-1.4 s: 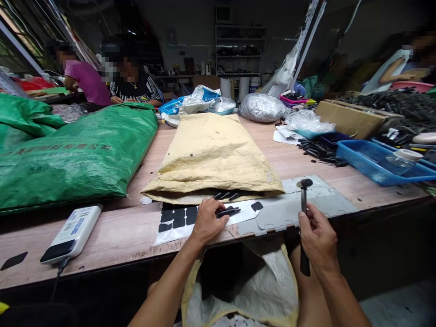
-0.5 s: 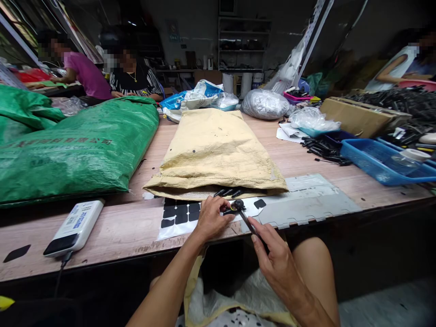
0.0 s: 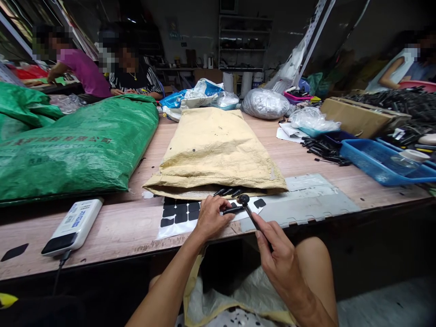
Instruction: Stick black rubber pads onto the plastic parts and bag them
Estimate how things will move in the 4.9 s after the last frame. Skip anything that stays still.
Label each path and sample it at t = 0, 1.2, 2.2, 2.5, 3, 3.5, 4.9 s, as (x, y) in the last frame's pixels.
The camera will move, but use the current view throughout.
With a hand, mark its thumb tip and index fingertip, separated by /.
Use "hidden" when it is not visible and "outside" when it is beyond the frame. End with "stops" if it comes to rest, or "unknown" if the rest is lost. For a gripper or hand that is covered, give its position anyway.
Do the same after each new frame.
small mallet with black handle: (257, 225) (283, 221) (284, 221) (283, 220) (285, 221) (280, 223) (278, 222)
bunch of black plastic parts: (221, 192) (221, 192) (221, 192) (219, 189) (231, 207) stops
left hand: (231, 215)/(231, 209) (229, 203)/(227, 215) (235, 214)/(236, 214) (222, 189)/(223, 188) (229, 208)/(232, 205) (232, 215)/(233, 209) (231, 214)/(232, 209)
right hand: (260, 235)/(252, 214) (290, 227)/(284, 212) (289, 226)/(285, 212) (288, 226)/(284, 212) (288, 226)/(284, 212) (279, 230)/(277, 214) (282, 229)/(277, 214)

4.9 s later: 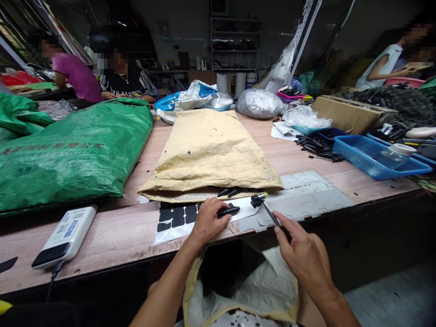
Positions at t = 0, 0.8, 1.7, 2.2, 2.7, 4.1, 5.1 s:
bunch of black plastic parts: (224, 193) (224, 193) (224, 192) (226, 205) (226, 209) (225, 209) (231, 218)
left hand: (228, 215)/(229, 209) (232, 213)/(233, 215) (228, 196)/(229, 194) (227, 207)/(227, 203) (228, 214)/(228, 209) (223, 214)/(226, 209) (235, 225)/(235, 220)
right hand: (278, 227)/(273, 212) (288, 227)/(282, 212) (288, 228)/(281, 211) (287, 227)/(281, 211) (273, 235)/(271, 216) (281, 230)/(278, 214) (290, 231)/(285, 215)

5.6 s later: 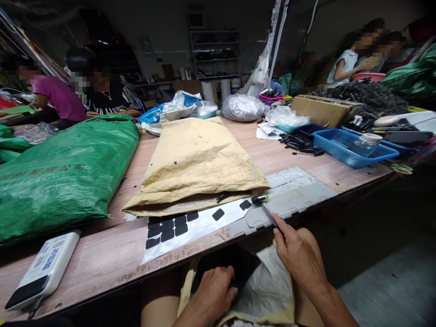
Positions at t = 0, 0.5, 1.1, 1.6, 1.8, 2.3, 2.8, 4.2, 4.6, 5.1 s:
small mallet with black handle: (272, 220) (273, 220) (271, 224) (240, 235) (237, 236) (253, 227) (271, 222) stops
bunch of black plastic parts: (222, 197) (221, 196) (216, 215) (215, 214) (216, 214) (217, 213) (217, 213) hidden hidden hidden
left hand: (235, 292)/(236, 284) (225, 197)/(222, 195) (218, 219)/(218, 214) (218, 218)/(219, 214) (218, 218)/(219, 214) (218, 218)/(218, 213) (216, 210)/(219, 214) (230, 290)/(232, 284) (227, 203)/(230, 204) (231, 190)/(236, 186)
right hand: (279, 230)/(273, 213) (278, 230)/(273, 213) (270, 234)/(269, 216) (244, 247)/(236, 226) (242, 246)/(234, 228) (255, 235)/(251, 218) (277, 230)/(272, 215) stops

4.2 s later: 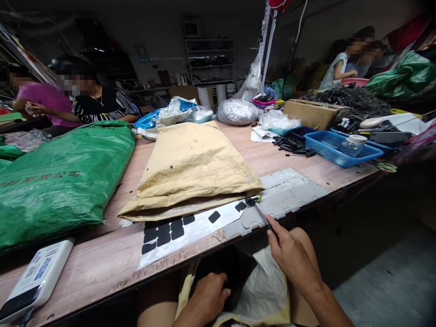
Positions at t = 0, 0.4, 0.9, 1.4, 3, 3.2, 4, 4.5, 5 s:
small mallet with black handle: (266, 222) (267, 221) (266, 221) (266, 222) (235, 234) (242, 232) (264, 225) stops
bunch of black plastic parts: hidden hidden (229, 190) (214, 213) (212, 218) (211, 217) (212, 218) (239, 290) hidden
left hand: (227, 293)/(229, 287) (222, 205)/(225, 206) (227, 192)/(232, 188) (217, 216)/(217, 213) (213, 221)/(213, 217) (213, 221)/(213, 217) (215, 220)/(215, 217) (238, 297)/(240, 292) (235, 247)/(240, 244)
right hand: (272, 231)/(267, 215) (272, 231)/(267, 215) (272, 231)/(266, 215) (271, 231)/(267, 215) (238, 246)/(234, 228) unknown

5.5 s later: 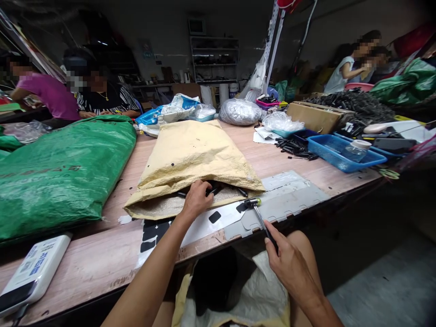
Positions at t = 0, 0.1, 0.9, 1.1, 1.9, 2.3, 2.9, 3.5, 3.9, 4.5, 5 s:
small mallet with black handle: (265, 228) (266, 228) (265, 229) (266, 229) (236, 240) (243, 236) (263, 230) stops
bunch of black plastic parts: (212, 191) (212, 191) (214, 203) (217, 217) (216, 218) (217, 218) (217, 216) (218, 215) (223, 227) hidden hidden
left hand: (210, 193)/(212, 187) (211, 195)/(212, 191) (214, 209)/(214, 204) (215, 222)/(218, 216) (215, 224)/(217, 219) (215, 224)/(217, 218) (216, 218)/(216, 218) (211, 210)/(208, 225) (218, 223)/(214, 237) (233, 293)/(236, 285) (194, 193)/(201, 191)
right hand: (270, 239)/(265, 221) (270, 239)/(265, 221) (270, 239)/(265, 220) (269, 239)/(266, 220) (242, 258)/(234, 234) (246, 253)/(240, 230) (265, 243)/(263, 225) (269, 243)/(267, 225) stops

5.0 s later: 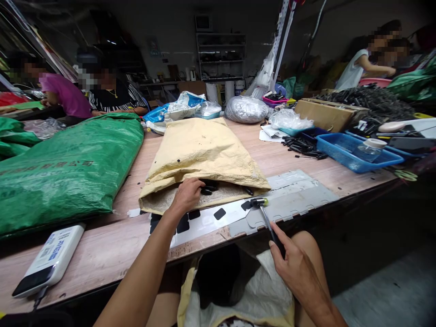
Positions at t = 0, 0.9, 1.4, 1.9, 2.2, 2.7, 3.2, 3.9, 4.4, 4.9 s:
small mallet with black handle: (270, 228) (271, 230) (258, 234) (237, 239) (242, 236) (269, 230) stops
bunch of black plastic parts: (206, 190) (218, 214) (217, 214) (216, 214) (217, 214) (219, 214) (219, 211) (229, 229) hidden hidden
left hand: (200, 189)/(206, 188) (220, 217)/(220, 213) (221, 219)/(221, 213) (220, 218)/(222, 215) (221, 218)/(222, 213) (220, 213)/(221, 215) (215, 208)/(216, 221) (228, 229)/(224, 238) (234, 298)/(236, 292) (235, 190)/(240, 187)
right hand: (274, 242)/(271, 223) (273, 242)/(271, 222) (261, 252)/(258, 228) (245, 256)/(237, 232) (248, 253)/(242, 230) (270, 244)/(268, 225) (275, 243)/(273, 223) stops

